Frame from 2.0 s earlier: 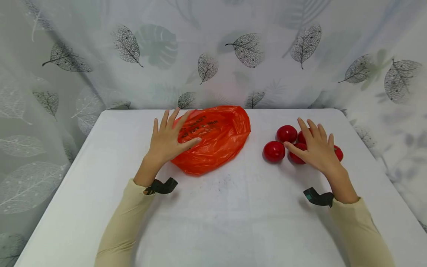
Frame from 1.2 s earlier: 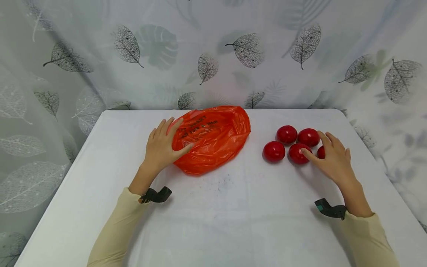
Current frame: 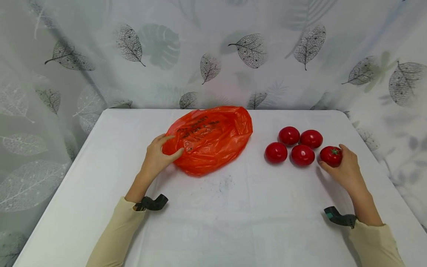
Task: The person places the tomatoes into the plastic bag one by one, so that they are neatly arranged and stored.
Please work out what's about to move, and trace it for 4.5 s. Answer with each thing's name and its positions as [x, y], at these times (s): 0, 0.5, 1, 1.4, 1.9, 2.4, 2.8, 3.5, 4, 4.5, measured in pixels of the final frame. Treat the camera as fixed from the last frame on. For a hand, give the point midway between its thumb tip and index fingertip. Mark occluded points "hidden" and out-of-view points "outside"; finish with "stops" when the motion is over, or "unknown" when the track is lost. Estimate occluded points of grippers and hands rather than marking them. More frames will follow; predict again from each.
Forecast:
red tomato with green stem: [331, 156] [332, 156] [333, 154] [332, 150] [311, 145] [295, 140] [282, 140] [256, 140] [243, 140] [227, 141]
right hand: [334, 154] [334, 153] [336, 151] [335, 147] [314, 143] [297, 137] [283, 137] [258, 138] [244, 140] [228, 140]

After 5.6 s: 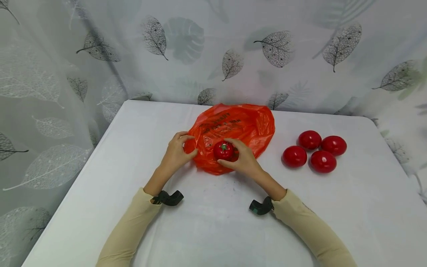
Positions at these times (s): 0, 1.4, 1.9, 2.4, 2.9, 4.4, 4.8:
right hand: [223, 151] [226, 153] [234, 153] [244, 151] [256, 153] [294, 155] [307, 154]

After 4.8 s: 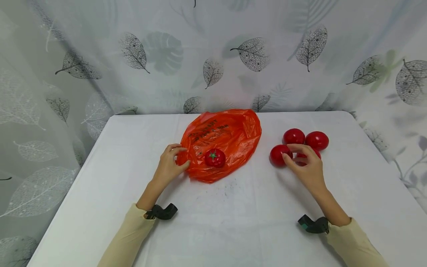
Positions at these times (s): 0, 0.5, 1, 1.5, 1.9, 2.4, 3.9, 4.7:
red tomato: [309, 157] [309, 157] [309, 157] [309, 157] [308, 158] [308, 160] [311, 151] [294, 145]
right hand: [289, 152] [305, 151] [314, 148] [314, 150] [311, 152] [312, 155] [318, 146] [300, 140]

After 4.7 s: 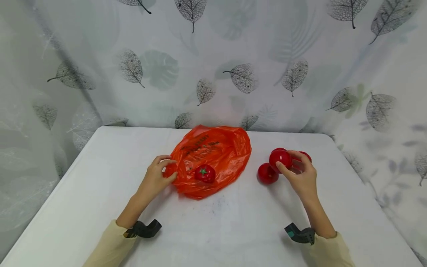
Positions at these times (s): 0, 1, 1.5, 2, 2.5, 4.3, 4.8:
red tomato: [280, 161] [254, 159] [238, 161] [227, 163] [225, 167] stops
right hand: [286, 157] [258, 156] [242, 158] [230, 159] [226, 164] [269, 159] [268, 164]

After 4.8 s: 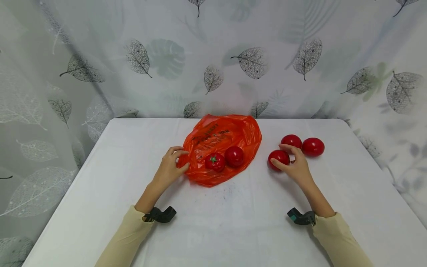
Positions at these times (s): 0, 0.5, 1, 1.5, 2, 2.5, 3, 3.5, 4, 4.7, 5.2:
red tomato: [279, 160] [278, 161] [274, 154] [263, 147] [251, 141] [243, 138] [241, 142] stops
right hand: [279, 153] [281, 155] [276, 150] [267, 143] [255, 137] [245, 134] [243, 137] [245, 137] [251, 137] [274, 135] [291, 135]

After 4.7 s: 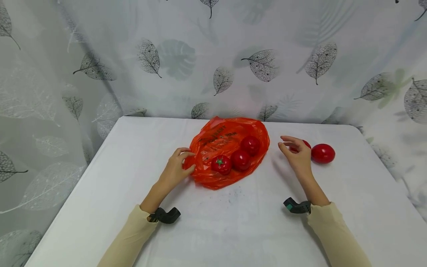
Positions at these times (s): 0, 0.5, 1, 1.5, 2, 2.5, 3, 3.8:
right hand: [283, 139] [301, 140] [315, 142] [332, 143] [333, 149] [331, 151] [332, 149] [332, 142]

